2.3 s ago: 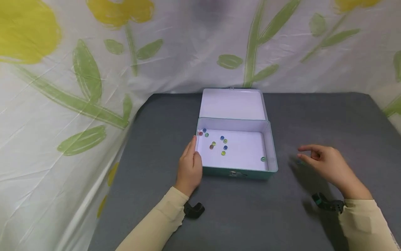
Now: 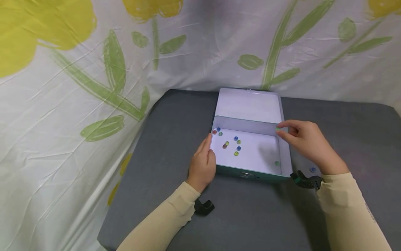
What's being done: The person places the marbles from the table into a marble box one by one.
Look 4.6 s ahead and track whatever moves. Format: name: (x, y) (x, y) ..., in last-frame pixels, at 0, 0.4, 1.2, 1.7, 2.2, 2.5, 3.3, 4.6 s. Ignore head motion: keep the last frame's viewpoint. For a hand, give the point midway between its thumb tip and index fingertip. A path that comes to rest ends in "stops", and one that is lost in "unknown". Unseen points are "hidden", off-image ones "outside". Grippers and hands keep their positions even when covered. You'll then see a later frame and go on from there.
green glass marble: (278, 129) (262, 126) (238, 131) (238, 140) (230, 142) stops
right hand: (272, 131) (257, 129) (235, 133) (235, 140) (236, 141) (235, 140) (237, 135) (267, 139)

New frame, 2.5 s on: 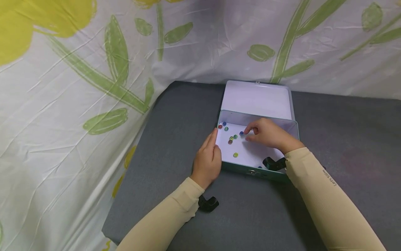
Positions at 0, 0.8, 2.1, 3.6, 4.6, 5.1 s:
blue glass marble: (324, 170) (324, 170) (324, 170) hidden (325, 170) (327, 159)
right hand: (242, 136) (244, 131) (277, 136) (314, 166) (318, 169) (319, 159)

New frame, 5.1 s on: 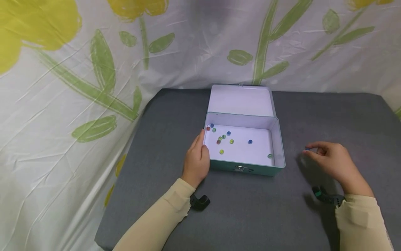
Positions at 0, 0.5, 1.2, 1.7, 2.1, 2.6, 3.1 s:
blue glass marble: (307, 149) (295, 132) (264, 121) (239, 119) (227, 118) (225, 127) (225, 129)
right hand: (300, 149) (288, 134) (258, 124) (234, 121) (223, 121) (222, 130) (223, 132)

